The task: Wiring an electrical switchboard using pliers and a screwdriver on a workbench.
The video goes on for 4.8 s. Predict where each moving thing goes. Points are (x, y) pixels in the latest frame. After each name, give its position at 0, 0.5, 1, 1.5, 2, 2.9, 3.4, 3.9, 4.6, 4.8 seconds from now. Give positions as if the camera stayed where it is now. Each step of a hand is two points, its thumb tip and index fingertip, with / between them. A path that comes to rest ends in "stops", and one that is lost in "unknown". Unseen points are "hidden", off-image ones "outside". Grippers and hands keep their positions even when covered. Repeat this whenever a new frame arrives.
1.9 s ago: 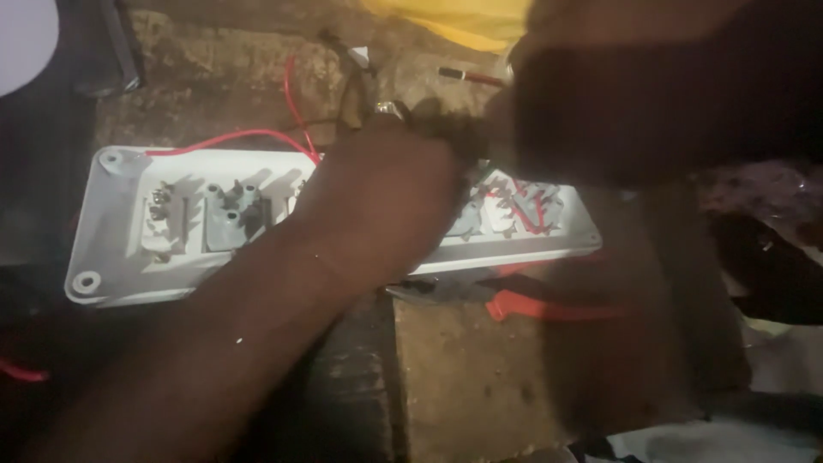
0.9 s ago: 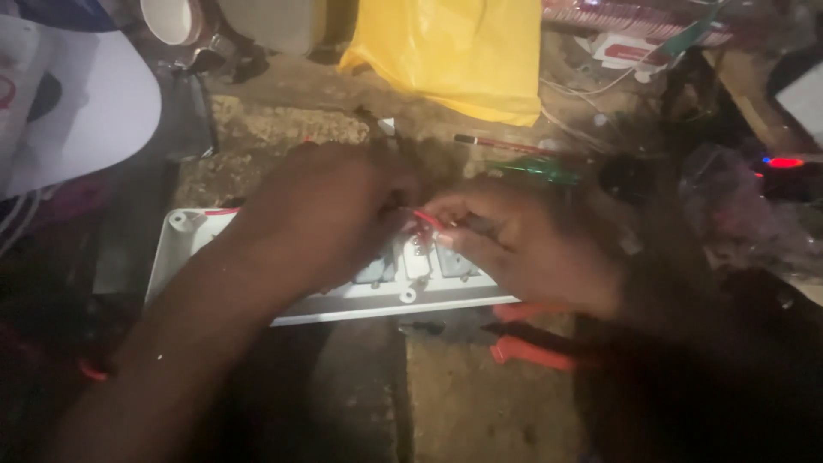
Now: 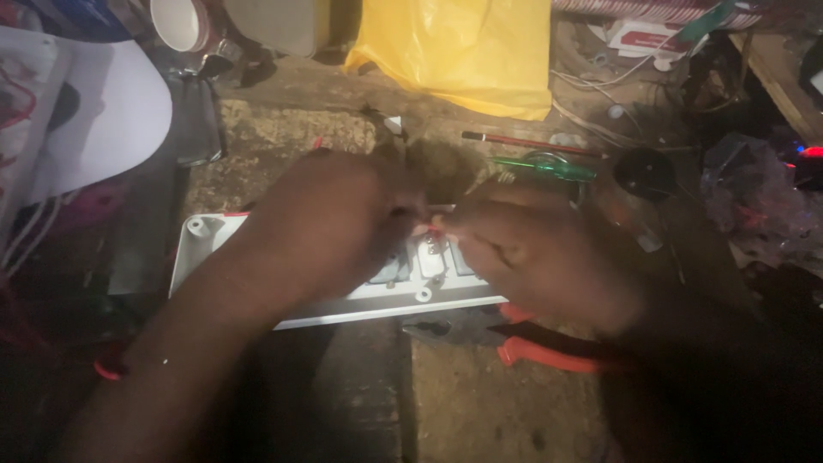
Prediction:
short red wire: (433, 230) (436, 238) (454, 216) (458, 206) (452, 193) (449, 193) (422, 201) stops
left hand: (412, 227)/(420, 219) (416, 233)/(427, 215) (428, 237)/(431, 226) (427, 259)/(428, 246) (441, 234)/(429, 218) (435, 247)/(423, 239) (395, 213)/(387, 194) (391, 223)/(372, 203) (396, 225)/(376, 204) (398, 225)/(374, 202)
right hand: (457, 243)/(438, 226) (451, 245)/(436, 228) (474, 231)/(469, 218) (471, 223)/(464, 214) (463, 210)/(459, 202) (460, 212)/(450, 188) (417, 258)/(431, 247) (425, 257)/(434, 249) stops

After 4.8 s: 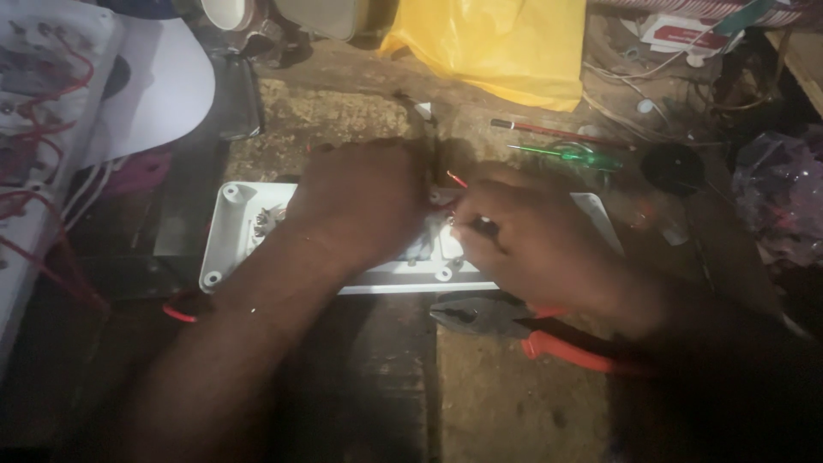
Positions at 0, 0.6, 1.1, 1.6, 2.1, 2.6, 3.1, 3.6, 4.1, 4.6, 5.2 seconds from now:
green screwdriver: (568, 156) (568, 156) (568, 156) (568, 156) (568, 156) (568, 156) (568, 156) (568, 156) (575, 148) (581, 141) (525, 185)
short red wire: (458, 180) (467, 175) (479, 206) (485, 223) (480, 232) (479, 232) (480, 226) (482, 233) (492, 228) stops
left hand: (436, 203)/(412, 182) (443, 208)/(412, 196) (424, 186)/(419, 182) (427, 176)/(420, 179) (424, 183)/(417, 184) (425, 187)/(422, 180) (423, 197)/(423, 179) (421, 186)/(422, 180) (426, 184)/(425, 175) (414, 174)/(414, 165) (480, 202)/(489, 207)
right hand: (461, 233)/(471, 228) (482, 210)/(473, 196) (507, 227)/(512, 224) (506, 233)/(507, 227) (501, 241)/(500, 237) (500, 240)/(507, 240) (499, 244)/(498, 238) (502, 244)/(508, 238) (527, 216)/(529, 204) (599, 160)/(597, 135) (614, 188)/(593, 171)

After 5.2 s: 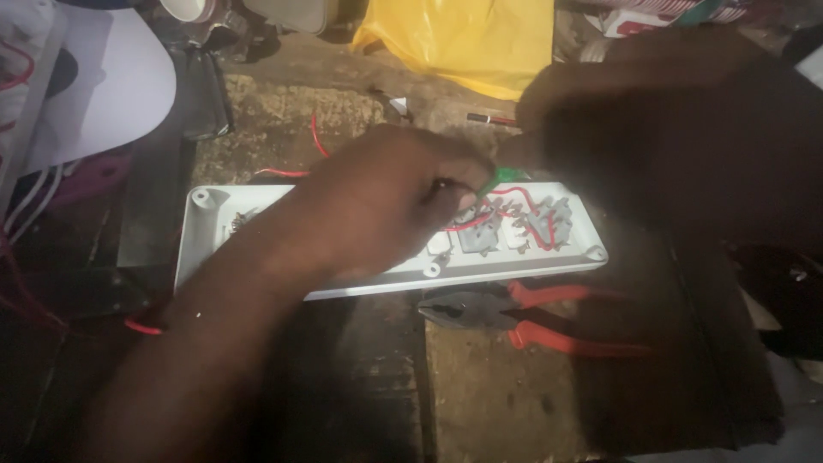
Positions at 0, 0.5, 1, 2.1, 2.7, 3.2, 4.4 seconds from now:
green screwdriver: (499, 179) (490, 182) (491, 182) (474, 184) (468, 189) (464, 194) hidden
left hand: (464, 196)/(472, 201) (460, 205)/(469, 203) (467, 194)/(461, 200) (454, 194)/(454, 193) (447, 198)/(495, 161) (445, 213)/(427, 222) (447, 221)/(443, 194)
right hand: (585, 179)/(564, 164) (555, 159)/(536, 152) (548, 173)/(507, 149) (539, 178)/(492, 167) (499, 178)/(532, 154) (485, 178)/(499, 162) (482, 179)/(494, 178)

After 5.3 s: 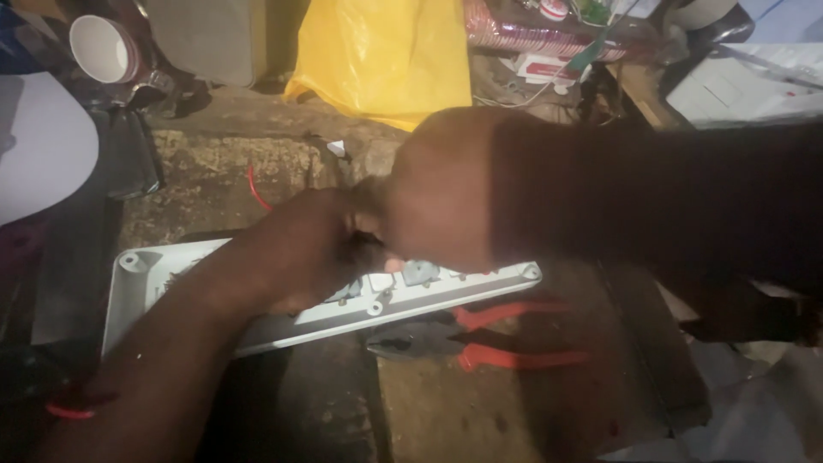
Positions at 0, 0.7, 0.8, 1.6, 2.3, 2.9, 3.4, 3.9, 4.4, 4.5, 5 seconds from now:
white switchboard panel: (331, 280) (326, 279) (329, 279) (327, 280) (326, 284) (327, 284) (333, 284) (348, 289) (346, 285) (347, 283) (341, 277)
green screwdriver: hidden hidden hidden hidden hidden hidden (456, 166) (491, 185) (520, 200) stops
left hand: (398, 260)/(412, 246) (387, 254)/(407, 244) (389, 256)/(397, 246) (399, 257)/(404, 234) (385, 255)/(389, 250) (382, 255)/(379, 249) (387, 246)/(390, 231) (406, 272)/(410, 261) (402, 270)/(408, 257) (402, 271)/(408, 257) (418, 261)/(423, 248)
right hand: (406, 223)/(413, 205) (418, 228)/(429, 226) (387, 224)/(406, 223) (387, 233)/(403, 222) (406, 234)/(432, 225) (406, 234)/(425, 227) (475, 172)/(485, 167) (436, 241)/(428, 229) (445, 274)/(430, 247) (444, 275)/(431, 250) (432, 282)/(424, 248)

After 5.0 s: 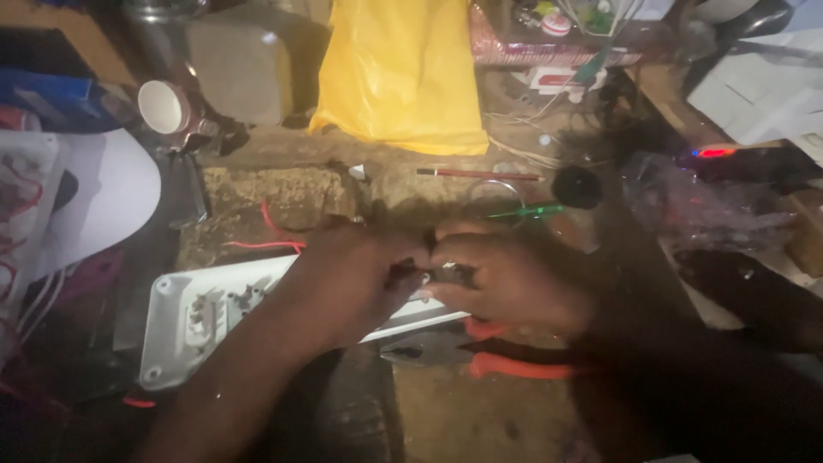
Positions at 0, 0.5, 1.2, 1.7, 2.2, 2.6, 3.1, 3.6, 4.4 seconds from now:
white switchboard panel: (345, 293) (349, 298) (348, 301) (348, 301) (347, 305) (333, 312) (359, 274) (366, 269) (384, 255)
left hand: (415, 277)/(419, 265) (409, 289)/(411, 282) (406, 301)/(411, 292) (401, 316)/(405, 308) (366, 274)/(360, 264) (312, 231)/(310, 222) (259, 206)/(250, 205) (321, 255)/(313, 244) (323, 279)/(328, 282)
right hand: (434, 298)/(426, 265) (432, 289)/(428, 269) (433, 289)/(416, 254) (439, 287)/(422, 257) (432, 288)/(416, 274) (423, 300)/(406, 282) (452, 264)/(440, 252) (457, 261)/(450, 245) (473, 246)/(459, 230)

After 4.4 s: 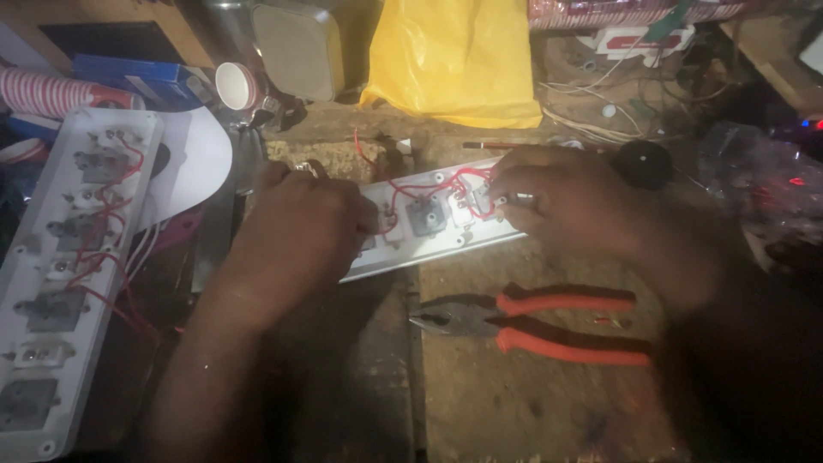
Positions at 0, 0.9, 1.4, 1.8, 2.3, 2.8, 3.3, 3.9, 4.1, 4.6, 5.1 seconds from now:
white switchboard panel: (418, 216) (446, 216) (440, 214) (461, 200) (452, 187) (446, 195) stops
red-handled pliers: (507, 322) (507, 322) (507, 322) (507, 322) (507, 322) (507, 322) (490, 315) (416, 296) (392, 307) (377, 358) (400, 392)
long red wire: (217, 283) (217, 283) (217, 283) (227, 299) outside (237, 356) outside outside outside outside outside
left hand: (359, 231)/(365, 236) (280, 129)/(293, 123) (442, 401)/(419, 377) (201, 332)/(189, 316) outside (240, 412)/(283, 358) outside outside outside outside outside
right hand: (506, 209)/(493, 194) (511, 213)/(498, 196) (507, 212)/(498, 197) (528, 200)/(521, 184) (513, 201)/(510, 183) (564, 225)/(569, 216) (517, 377)/(505, 340) (481, 364)/(475, 356) (508, 444)/(428, 388) outside/(439, 428) outside

